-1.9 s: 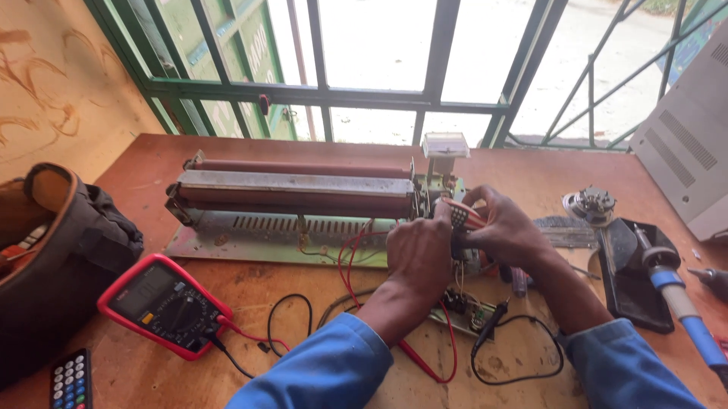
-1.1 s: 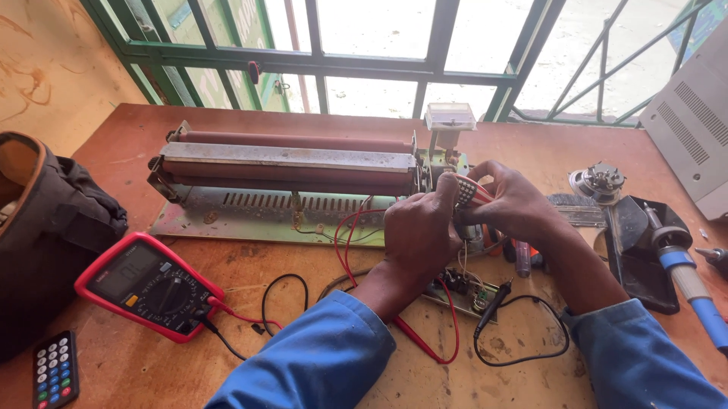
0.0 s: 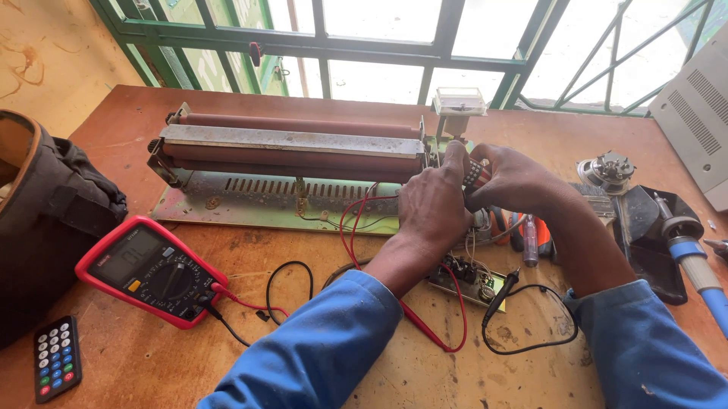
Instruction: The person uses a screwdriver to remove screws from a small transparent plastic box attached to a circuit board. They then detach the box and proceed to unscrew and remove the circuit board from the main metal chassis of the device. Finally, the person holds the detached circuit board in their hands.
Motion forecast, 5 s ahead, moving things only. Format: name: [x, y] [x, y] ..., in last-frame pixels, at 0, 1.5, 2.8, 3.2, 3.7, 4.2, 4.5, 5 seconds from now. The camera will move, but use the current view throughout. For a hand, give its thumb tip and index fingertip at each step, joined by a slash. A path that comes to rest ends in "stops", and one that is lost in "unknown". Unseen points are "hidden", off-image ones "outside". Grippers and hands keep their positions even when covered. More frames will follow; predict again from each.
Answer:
screwdriver with stars-and-stripes handle: [475, 174] [477, 175] [487, 173] [496, 171] [482, 175] [487, 174] stops
left hand: [456, 202]/[467, 170] [459, 205]/[471, 168] [459, 207]/[474, 201] [456, 199]/[469, 198] [457, 201]/[464, 206] [454, 201]/[457, 203] [449, 201]/[450, 210] [447, 164]/[448, 170]
right hand: [458, 209]/[464, 174] [455, 208]/[466, 173] [473, 204]/[465, 176] [479, 212]/[476, 180] [465, 213]/[470, 180] [467, 211]/[477, 180] [469, 218]/[476, 188] [477, 225]/[474, 197]

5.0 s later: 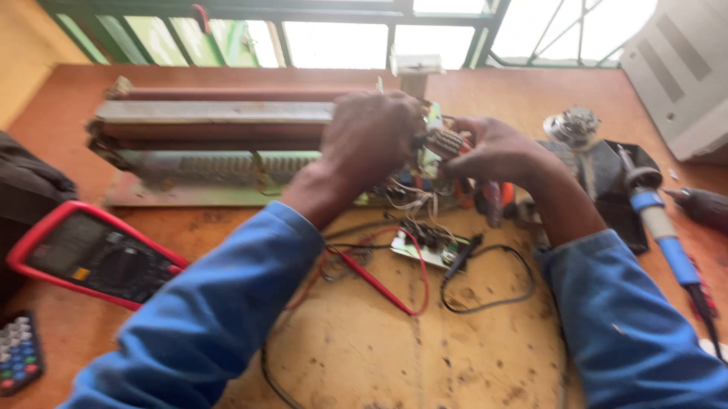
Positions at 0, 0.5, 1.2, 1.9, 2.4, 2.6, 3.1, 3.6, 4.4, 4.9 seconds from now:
screwdriver with stars-and-stripes handle: [447, 142] [449, 137] [449, 147] [443, 170] [437, 184] [437, 186] [463, 161] [480, 137] [508, 68] [486, 70]
small metal switch panel: [431, 245] [431, 245] [434, 249] [450, 252] [450, 250] [450, 251] [455, 207] [493, 251] [477, 246] [477, 246]
black multimeter probe: [463, 257] [463, 257] [463, 257] [493, 251] [491, 198] stops
left hand: [405, 131]/[407, 138] [421, 208]/[414, 195] [419, 196]/[423, 200] [434, 242]/[416, 241] [429, 223]/[423, 217] [436, 229]/[413, 226] [439, 234]/[431, 208] [459, 265]/[470, 241] [443, 211]/[428, 159] [424, 230]/[437, 182]
right hand: [437, 192]/[434, 164] [429, 178]/[440, 154] [435, 179]/[437, 162] [449, 207]/[425, 183] [436, 202]/[438, 204] [430, 204]/[438, 197] [450, 180]/[453, 185] [467, 165]/[471, 166] outside/[516, 36] outside/[502, 46]

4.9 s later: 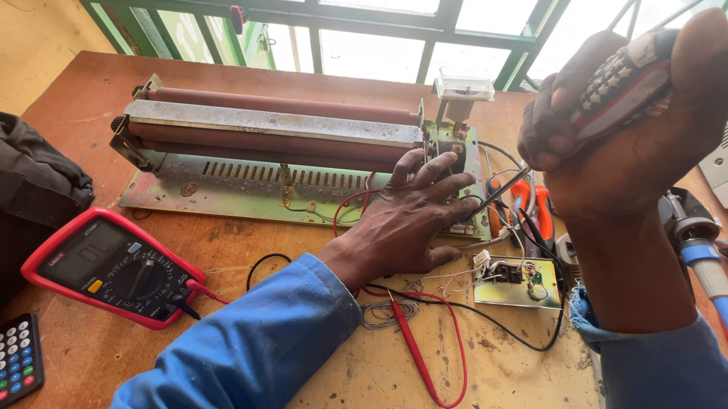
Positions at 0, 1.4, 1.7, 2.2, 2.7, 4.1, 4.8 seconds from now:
screwdriver with stars-and-stripes handle: [597, 114] [594, 110] [562, 106] [577, 106] [572, 98] [551, 83] [579, 67]
left hand: [458, 258]/[478, 209] [457, 257]/[480, 208] [456, 257]/[476, 206] [479, 231]/[495, 188] [514, 184]/[502, 176] [522, 180]/[487, 168] [514, 195]/[491, 168]
right hand: [712, 25]/[614, 87] [704, 20]/[581, 88] [673, 11]/[582, 82] outside/[585, 41] outside/[551, 36] [505, 57]/[534, 46] [534, 28]/[569, 35]

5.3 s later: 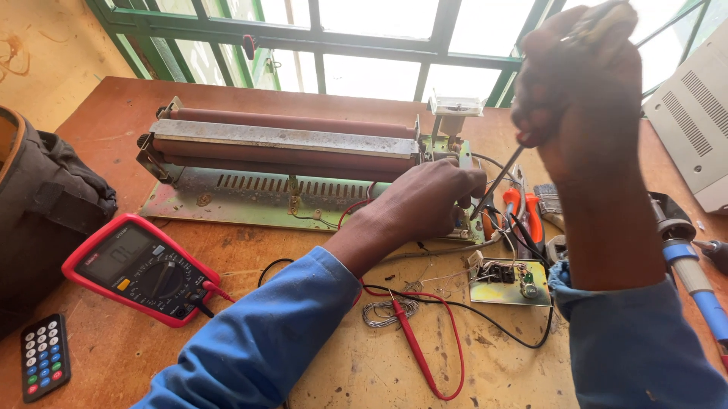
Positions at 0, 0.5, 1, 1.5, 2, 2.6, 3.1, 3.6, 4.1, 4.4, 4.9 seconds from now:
screwdriver with stars-and-stripes handle: [557, 91] [608, 73] [634, 76] [534, 107] [476, 130] [469, 128] [442, 126] [445, 119] [447, 114] [440, 107] [439, 93]
left hand: [446, 207]/[474, 201] [463, 223]/[469, 212] [451, 195]/[474, 185] [388, 213]/[386, 188] [359, 204]/[372, 191] [395, 211]/[394, 216] [404, 215]/[400, 212] [374, 203]/[371, 217] [424, 192]/[438, 172] [443, 190]/[419, 188] [431, 168]/[435, 146]
right hand: [535, 43]/[553, 64] [583, 17]/[604, 50] [636, 6]/[642, 68] [542, 32]/[550, 90] [541, 52]/[465, 104] [536, 47]/[453, 103] [485, 41]/[426, 114] [486, 40]/[443, 93] [491, 24]/[449, 58] [497, 17]/[421, 50] [389, 93]/[408, 71]

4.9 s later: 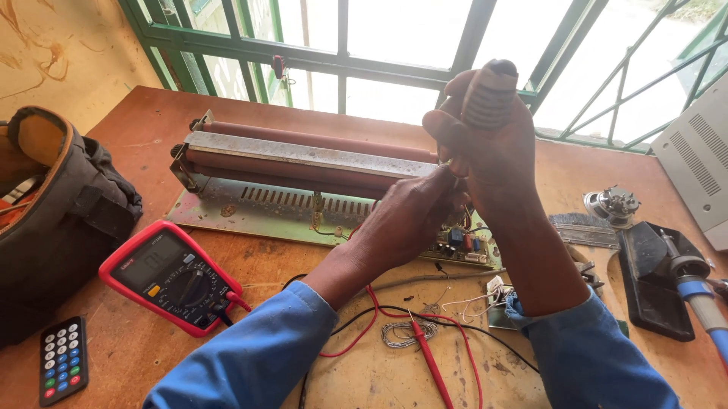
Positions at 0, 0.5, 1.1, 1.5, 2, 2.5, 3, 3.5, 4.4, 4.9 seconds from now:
screwdriver with stars-and-stripes handle: [478, 127] [482, 125] [480, 127] [485, 127] [483, 137] [479, 141] [478, 142] [480, 144] [525, 153] [546, 146]
left hand: [459, 196]/[465, 175] [461, 202]/[457, 185] [454, 206]/[464, 178] [436, 197]/[452, 199] [467, 215]/[443, 211] [452, 204]/[457, 190] [469, 218]/[444, 211] [460, 219]/[446, 215] [415, 239]/[430, 249] [414, 235]/[423, 247]
right hand: [429, 125]/[449, 106] [430, 128]/[449, 108] [435, 124]/[452, 107] [436, 123]/[451, 118] [433, 122]/[452, 120] [432, 119]/[451, 135] [435, 123]/[466, 149] [438, 124]/[458, 148] [524, 115]/[538, 119] [552, 106]/[564, 116]

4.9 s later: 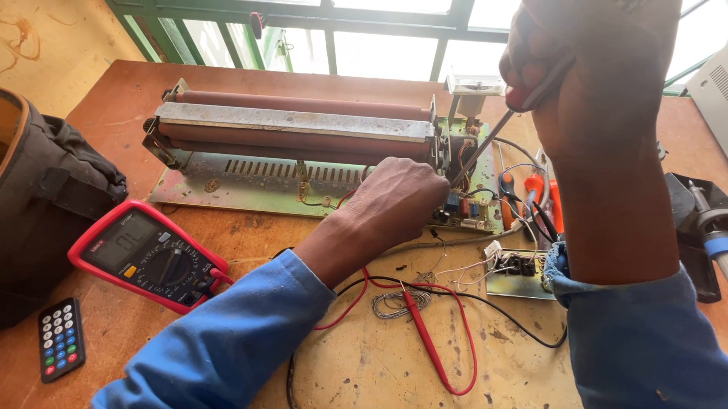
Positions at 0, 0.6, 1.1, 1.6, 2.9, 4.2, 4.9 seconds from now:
screwdriver with stars-and-stripes handle: [540, 82] [557, 76] [561, 74] [438, 86] [378, 238] [345, 211] [311, 228]
brown circuit board with components: [460, 211] [461, 221] [458, 214] [442, 214] [458, 210] [471, 196] [472, 194]
left hand: [407, 198]/[417, 211] [425, 187]/[408, 212] [411, 194]/[426, 197] [403, 147]/[401, 157] [359, 188]/[333, 213] [316, 158]/[293, 174] [426, 213]/[415, 219]
right hand: [546, 30]/[561, 41] [563, 24]/[570, 46] [579, 9]/[583, 29] [426, 45]/[416, 60] [472, 232]/[470, 203] [505, 215]/[491, 205] [504, 209]/[497, 213]

